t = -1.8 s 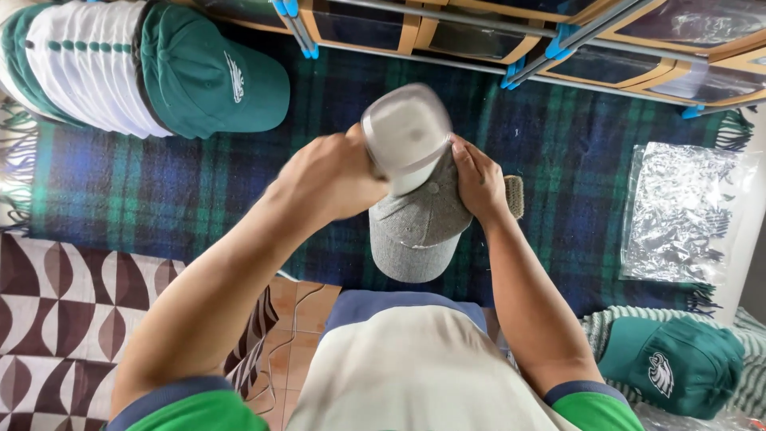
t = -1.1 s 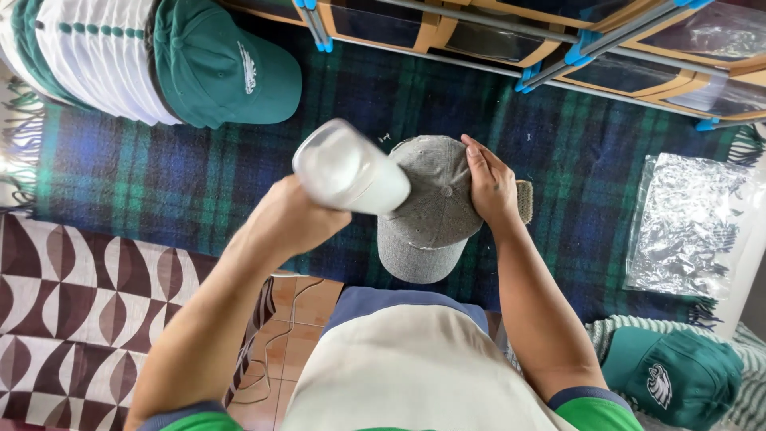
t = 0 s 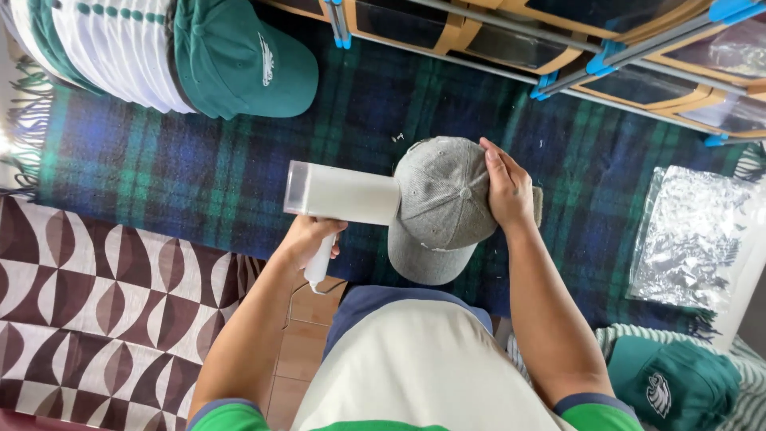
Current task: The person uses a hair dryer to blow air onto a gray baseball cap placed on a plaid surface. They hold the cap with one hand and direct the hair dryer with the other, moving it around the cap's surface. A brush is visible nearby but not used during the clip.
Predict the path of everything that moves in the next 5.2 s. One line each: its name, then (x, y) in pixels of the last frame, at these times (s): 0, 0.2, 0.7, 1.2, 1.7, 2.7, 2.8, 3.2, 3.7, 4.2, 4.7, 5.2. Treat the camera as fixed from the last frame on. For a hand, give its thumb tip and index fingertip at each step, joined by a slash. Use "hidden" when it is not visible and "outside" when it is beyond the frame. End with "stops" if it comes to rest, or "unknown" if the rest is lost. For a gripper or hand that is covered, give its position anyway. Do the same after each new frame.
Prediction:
white handheld dryer: (343, 195) (373, 176) (391, 151) (350, 168) (354, 148) (385, 106) (357, 136) (367, 186) (343, 215) (338, 237) (391, 253) (373, 287)
left hand: (347, 223)/(341, 224) (371, 205)/(357, 198) (390, 190)/(370, 167) (345, 193)/(343, 193) (351, 175)/(345, 161) (372, 133)/(359, 137) (350, 161)/(343, 167) (372, 214)/(365, 204) (346, 236)/(332, 202) (340, 259)/(332, 227) (404, 289)/(385, 254) (388, 312)/(374, 286)
right hand: (491, 152)/(482, 142) (490, 152)/(480, 144) (490, 155)/(481, 144) (491, 154)/(481, 143) (490, 153)/(480, 143) (494, 153)/(480, 145) (495, 154)/(480, 146) (466, 155)/(464, 138) (462, 138)/(458, 136) (466, 139)/(461, 138) (466, 140)/(461, 141) (482, 144)/(476, 139)

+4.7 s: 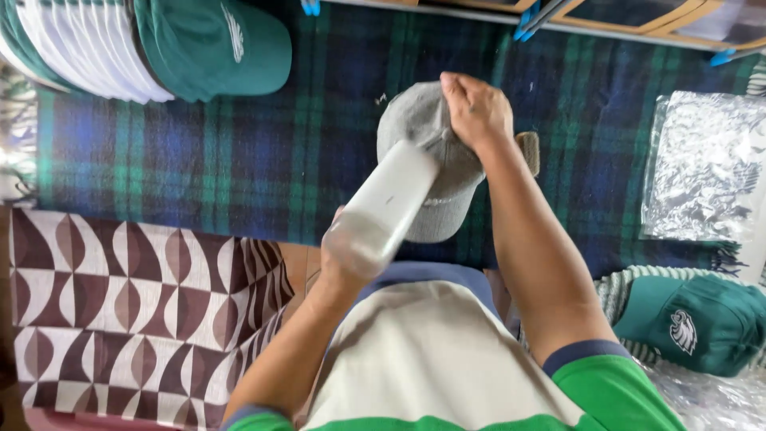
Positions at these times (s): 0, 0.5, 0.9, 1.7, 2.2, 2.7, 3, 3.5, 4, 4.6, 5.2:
white handheld dryer: (382, 208) (369, 246) (429, 217) (498, 217) (521, 199) (557, 122) (560, 158) (347, 160) (231, 151) (345, 141) (454, 59)
wooden brush: (529, 159) (529, 159) (529, 159) (529, 159) (529, 159) (529, 159) (529, 159) (529, 159) (530, 175) (478, 97) (528, 141)
left hand: (399, 242)/(376, 210) (388, 270)/(370, 244) (465, 273)/(442, 229) (459, 87)/(457, 83) (458, 89)/(463, 83) (456, 84)/(456, 89) (442, 58)/(436, 72) (393, 229)/(384, 207) (285, 179)/(237, 153) (348, 177)/(335, 185) (432, 112)/(404, 84)
right hand: (446, 81)/(443, 86) (462, 81)/(457, 80) (423, 294)/(445, 240) (486, 254)/(528, 232) (495, 235)/(507, 235) (534, 162)/(547, 153) (545, 178)/(547, 175) (440, 227)/(445, 201) (533, 206)/(544, 203) (492, 141)/(492, 122) (536, 166)/(532, 157)

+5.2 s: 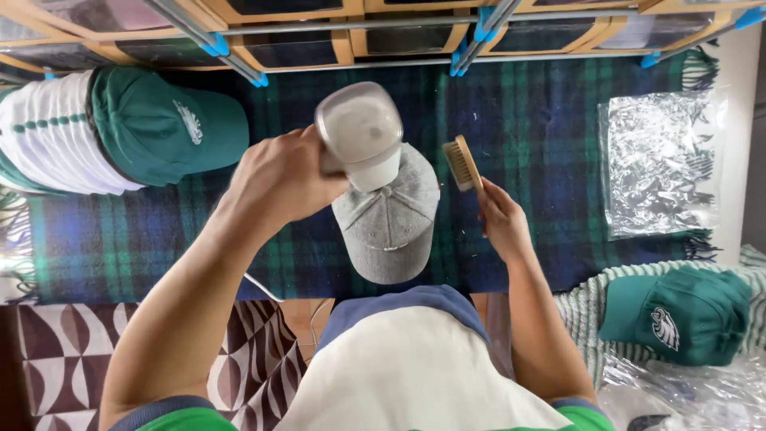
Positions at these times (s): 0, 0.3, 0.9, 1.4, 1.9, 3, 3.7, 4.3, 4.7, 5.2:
white handheld dryer: (361, 135) (462, 114) (374, 110) (516, 183) (450, 84) (442, 71) (404, 106) (273, 143) (354, 129) (295, 126)
wooden brush: (468, 174) (482, 195) (448, 167) (500, 223) (435, 191) (462, 200) (435, 160) (335, 121) (410, 137) (428, 146)
left hand: (350, 185)/(324, 162) (423, 134)/(415, 130) (353, 162)/(332, 136) (472, 197)/(471, 186) (406, 121)/(396, 106) (409, 123)/(397, 111) (371, 145)/(358, 131) (278, 171)/(268, 173) (334, 173)/(318, 154) (290, 159)/(283, 161)
right hand: (480, 195)/(477, 185) (487, 223)/(486, 209) (455, 185)/(453, 180) (494, 236)/(491, 228) (442, 226)/(443, 204) (481, 234)/(482, 222) (462, 172)/(463, 168) (405, 139)/(403, 134) (441, 151)/(444, 143) (476, 170)/(478, 161)

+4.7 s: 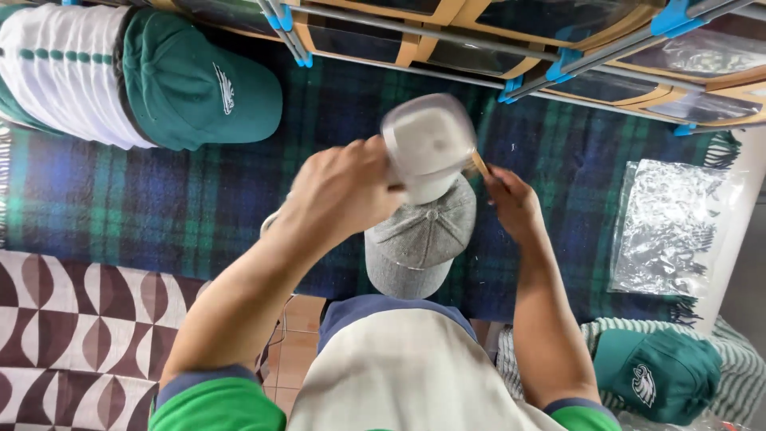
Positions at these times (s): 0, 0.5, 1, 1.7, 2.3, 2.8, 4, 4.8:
white handheld dryer: (429, 146) (353, 121) (302, 171) (334, 232) (320, 225) (307, 221) (378, 286) (499, 280)
wooden brush: (481, 168) (510, 180) (436, 136) (491, 179) (499, 181) (401, 238) (512, 217) hidden
left hand: (398, 188)/(381, 161) (341, 155)/(328, 153) (305, 215)/(289, 207) (332, 258)/(309, 244) (327, 249)/(326, 253) (310, 250)/(304, 250) (377, 304)/(354, 285) (471, 332)/(465, 286)
right hand: (486, 177)/(487, 168) (523, 208)/(524, 198) (455, 142)/(454, 139) (501, 207)/(501, 194) (501, 212)/(500, 200) (431, 247)/(422, 231) (507, 240)/(507, 245) (435, 361)/(444, 318)

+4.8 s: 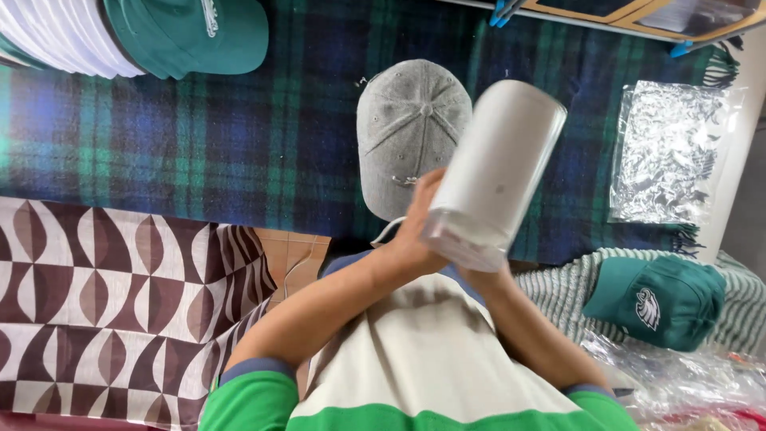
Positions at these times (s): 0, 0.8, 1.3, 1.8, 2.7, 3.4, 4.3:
white handheld dryer: (496, 175) (483, 214) (399, 227) (360, 205) (424, 229) (422, 230) (368, 203)
left hand: (470, 236)/(461, 185) (365, 188)/(371, 184) (336, 182)/(373, 183) (342, 183)/(371, 183) (357, 181)/(372, 176) (365, 185)/(371, 179) (331, 177)/(368, 177)
right hand: (434, 259)/(441, 224) (467, 246)/(479, 230) (413, 264)/(428, 238) (377, 235)/(397, 207) (445, 263)/(448, 230) (449, 256)/(445, 221) (397, 228)/(402, 200)

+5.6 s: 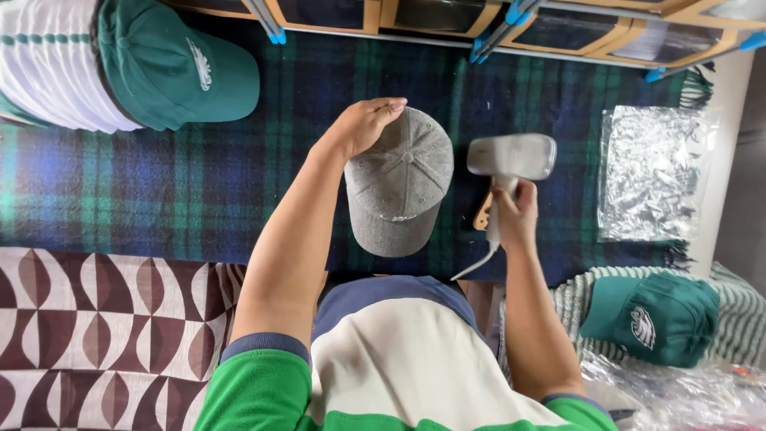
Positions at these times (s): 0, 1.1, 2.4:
white handheld dryer: (511, 159) (403, 192) (274, 166)
left hand: (400, 104)/(405, 103) (427, 251)/(411, 195) (347, 165)/(349, 156)
right hand: (501, 187)/(511, 188) (405, 220)/(407, 196) (455, 168)/(441, 158)

